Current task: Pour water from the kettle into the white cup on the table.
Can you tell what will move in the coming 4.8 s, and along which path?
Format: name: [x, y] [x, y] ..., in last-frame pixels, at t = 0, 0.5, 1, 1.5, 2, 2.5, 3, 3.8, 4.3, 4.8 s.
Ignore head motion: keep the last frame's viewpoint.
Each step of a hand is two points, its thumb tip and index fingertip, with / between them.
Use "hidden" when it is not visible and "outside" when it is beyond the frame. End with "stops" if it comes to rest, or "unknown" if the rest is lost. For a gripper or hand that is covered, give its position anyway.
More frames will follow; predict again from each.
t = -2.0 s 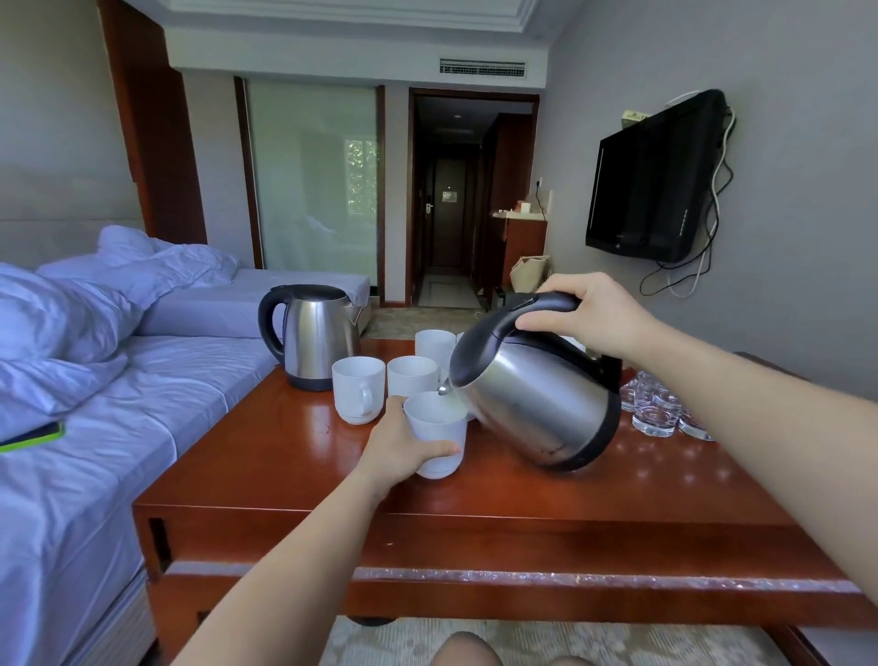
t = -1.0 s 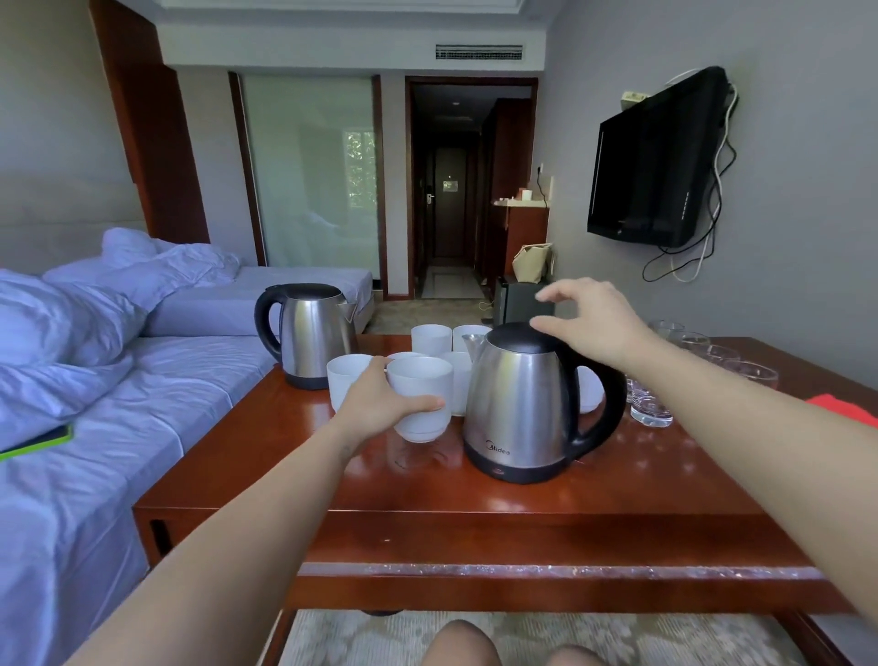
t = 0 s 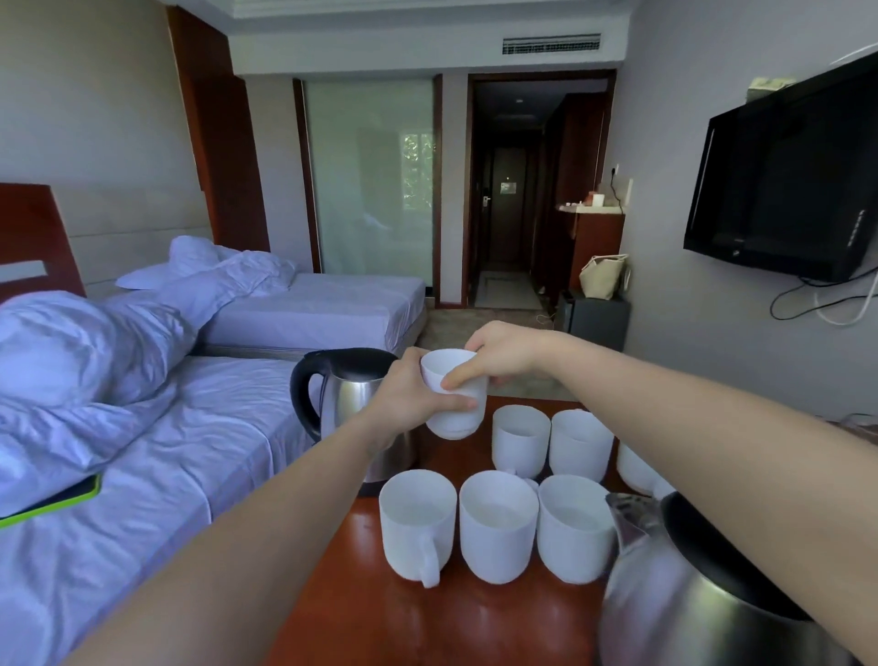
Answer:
steel kettle with black handle and logo: [720, 604] [720, 604] [720, 604] [720, 604] [720, 604] [720, 604] [701, 613] [428, 649] [271, 595] [261, 534]
white cup: [454, 393] [463, 400] [465, 435] [454, 443] stops
left hand: [477, 403]/[437, 361] [482, 419]/[445, 365] [452, 444]/[443, 400] [442, 442]/[434, 409] [456, 436]/[433, 405] [498, 433]/[479, 399] outside/[632, 548] outside/[370, 583] [222, 647]/[230, 554] [204, 532]/[199, 470]
right hand: [438, 384]/[472, 382] [453, 398]/[472, 379] [457, 434]/[473, 414] [438, 445]/[469, 431] [444, 441]/[460, 405] [533, 435]/[532, 410] [790, 578]/[776, 508] [524, 620]/[533, 584] [310, 542]/[328, 521] [278, 471]/[295, 523]

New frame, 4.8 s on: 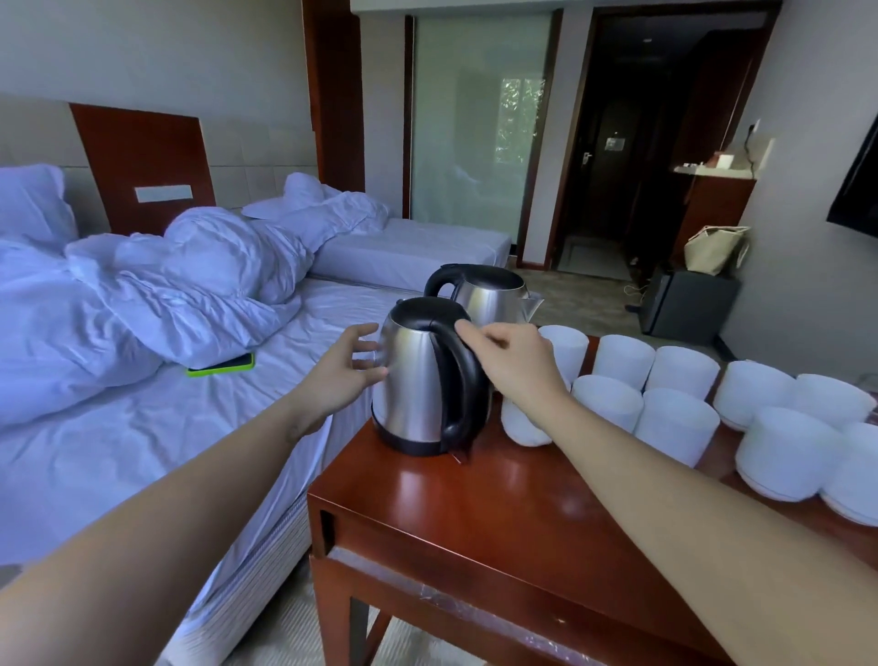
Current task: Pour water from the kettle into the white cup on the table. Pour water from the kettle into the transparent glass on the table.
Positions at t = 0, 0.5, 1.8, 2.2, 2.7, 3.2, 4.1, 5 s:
steel kettle with black handle: [490, 295] [490, 295] [490, 295] [490, 295] [490, 295] [490, 295] [487, 325] [513, 217]
left hand: [385, 370]/[378, 330] [392, 317]/[388, 345] [714, 426]/[695, 370] [701, 440]/[692, 392] [689, 391]/[692, 363] [551, 259]/[555, 238] [439, 307]/[429, 293] [452, 179]/[463, 167]
right hand: [456, 324]/[467, 362] [484, 378]/[472, 344] [798, 469]/[773, 435] [823, 496]/[792, 468] [782, 441]/[760, 415] [606, 315]/[604, 295] [492, 318]/[528, 295] [549, 196]/[569, 178]

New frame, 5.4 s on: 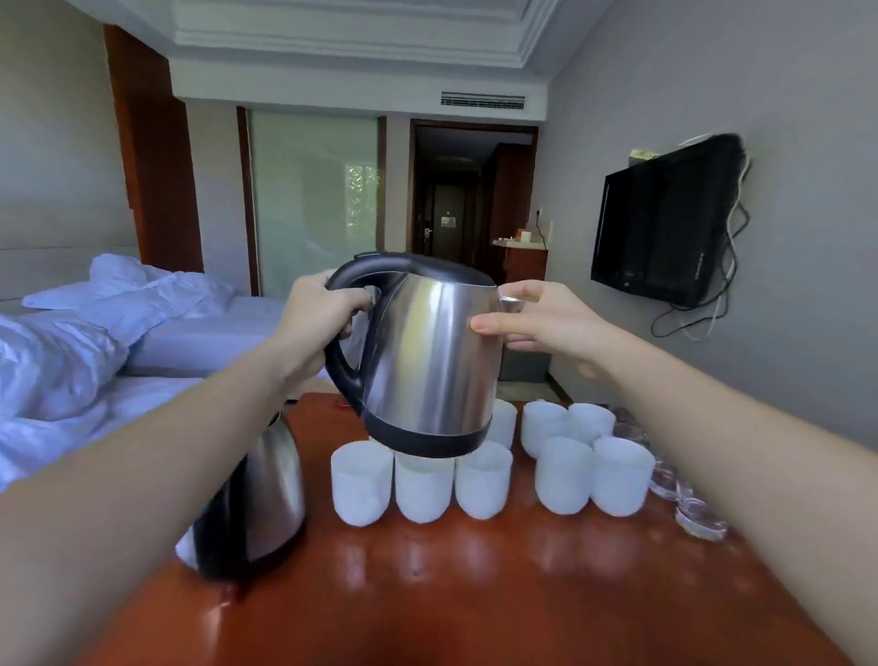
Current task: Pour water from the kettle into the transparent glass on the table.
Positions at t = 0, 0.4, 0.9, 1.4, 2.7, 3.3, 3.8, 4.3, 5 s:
steel kettle with black handle: [429, 357] [618, 448] [652, 383] [675, 351] [670, 429] [678, 383] [664, 388] stops
transparent glass: [701, 515] [701, 515] [701, 515] [701, 515] [698, 497] [695, 427] [684, 430] [685, 435] [690, 443]
left hand: [363, 311]/[357, 302] [533, 376]/[533, 368] [585, 349]/[593, 331] [613, 309]/[622, 294] [630, 374]/[647, 356] [644, 330]/[664, 315] [636, 326]/[640, 323] [641, 321]/[640, 323] [645, 321]/[644, 323]
right hand: [467, 322]/[482, 297] [673, 409]/[675, 392] [753, 347]/[721, 369] [754, 343]/[749, 334] [723, 489]/[706, 448] [723, 415]/[707, 380] [709, 412]/[696, 379] [711, 414]/[697, 381] [716, 418]/[703, 384]

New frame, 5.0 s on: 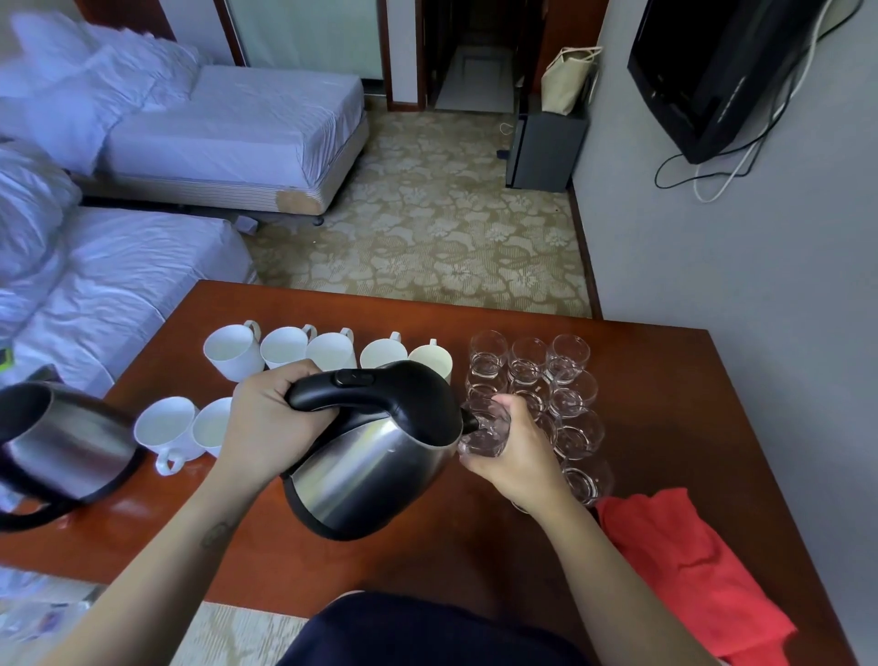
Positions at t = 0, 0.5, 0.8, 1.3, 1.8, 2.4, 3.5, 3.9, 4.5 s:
steel kettle with black handle: [373, 449] [375, 448] [376, 458] [374, 454] [377, 451] [413, 493] [445, 495] [437, 489] [426, 489]
transparent glass: [484, 428] [485, 435] [481, 446] [473, 456] [476, 484] stops
transparent glass: hidden hidden hidden hidden hidden [535, 487] [548, 466] [537, 458] [523, 456]
left hand: [330, 402]/[331, 402] [327, 405]/[334, 402] [320, 420]/[328, 414] [307, 429]/[320, 411] [314, 424]/[322, 418] [353, 464]/[354, 467] [386, 470]/[389, 467] [387, 453]/[382, 451] [378, 450]/[391, 432]
right hand: [455, 456]/[491, 395] [463, 461]/[499, 397] [458, 467]/[493, 414] [453, 472]/[481, 421] [452, 487]/[486, 440] [514, 504]/[552, 464] [524, 495]/[556, 449] [508, 479]/[541, 432] [494, 481]/[524, 428]

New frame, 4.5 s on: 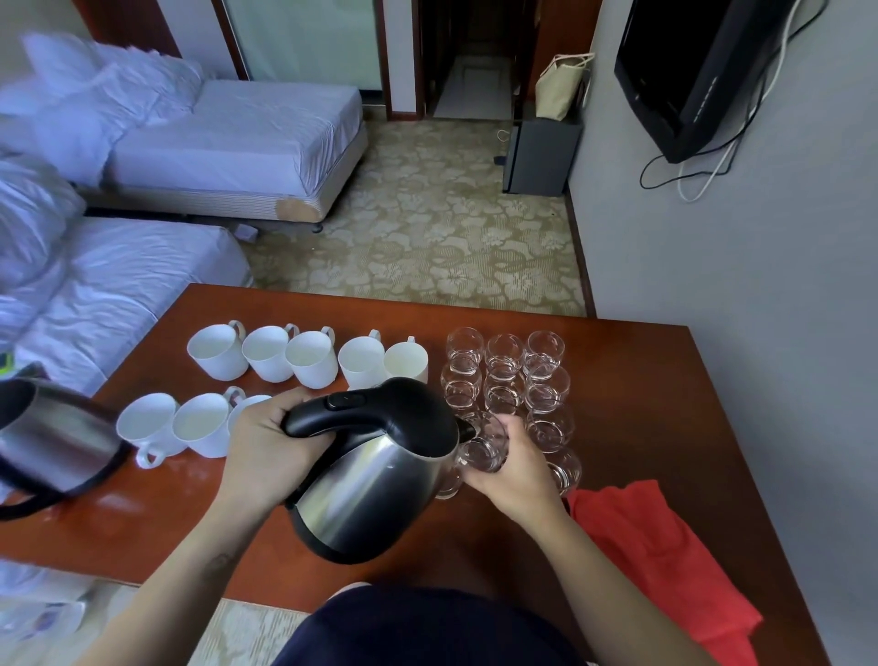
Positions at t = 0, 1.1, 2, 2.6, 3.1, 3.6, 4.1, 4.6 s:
steel kettle with black handle: [373, 470] [377, 467] [379, 471] [383, 476] [386, 467] [386, 454] [396, 449] [447, 463]
transparent glass: [483, 444] [488, 453] [487, 457] [492, 459] [498, 463] [491, 470] [493, 476] [505, 486]
left hand: [327, 432]/[341, 415] [338, 424]/[336, 425] [343, 430]/[345, 422] [333, 442]/[343, 435] [326, 440]/[331, 431] [324, 428]/[327, 422] [338, 422]/[345, 414] [387, 430]/[395, 426]
right hand: [456, 469]/[488, 418] [460, 477]/[495, 429] [457, 483]/[491, 437] [467, 482]/[503, 429] [477, 484]/[508, 435] [475, 483]/[502, 434] [474, 475]/[507, 434] [534, 485]/[571, 452]

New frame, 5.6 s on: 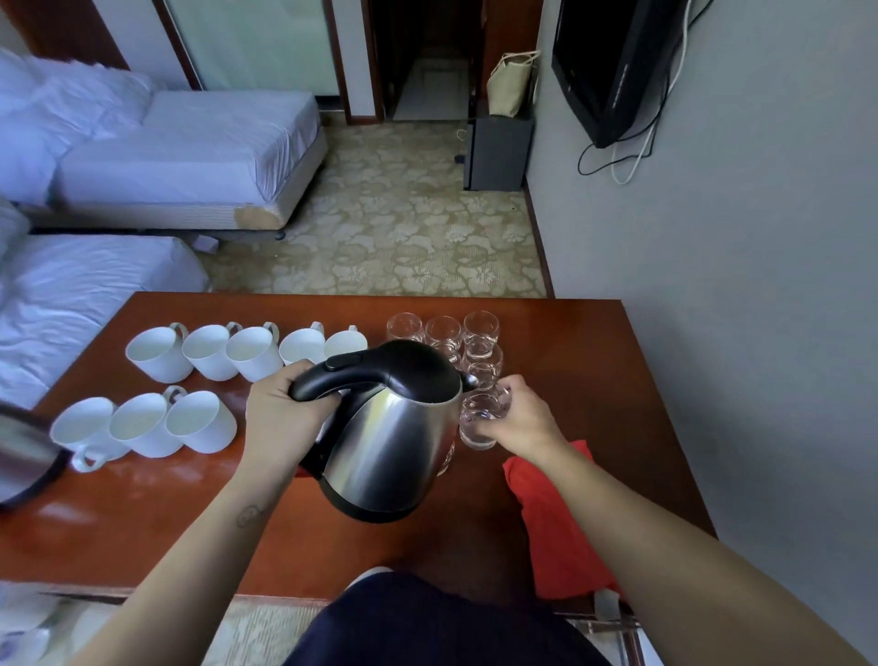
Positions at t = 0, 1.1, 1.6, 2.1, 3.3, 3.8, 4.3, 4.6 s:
steel kettle with black handle: [388, 430] [377, 457] [375, 457] [374, 458] [369, 456] [354, 442] [358, 422] [370, 403]
transparent glass: [483, 417] [481, 427] [483, 429] [483, 429] [483, 449] stops
left hand: [335, 397]/[343, 387] [338, 411]/[341, 400] [337, 410]/[339, 402] [336, 412]/[339, 405] [310, 429]/[317, 413] [286, 425]/[299, 407] [294, 401]/[302, 383] [302, 383]/[310, 369]
right hand: [464, 426]/[493, 390] [465, 448]/[482, 395] [467, 450]/[483, 396] [467, 448]/[485, 394] [472, 463]/[493, 416] [467, 468]/[489, 422] [472, 410]/[515, 406] [475, 404]/[516, 381]

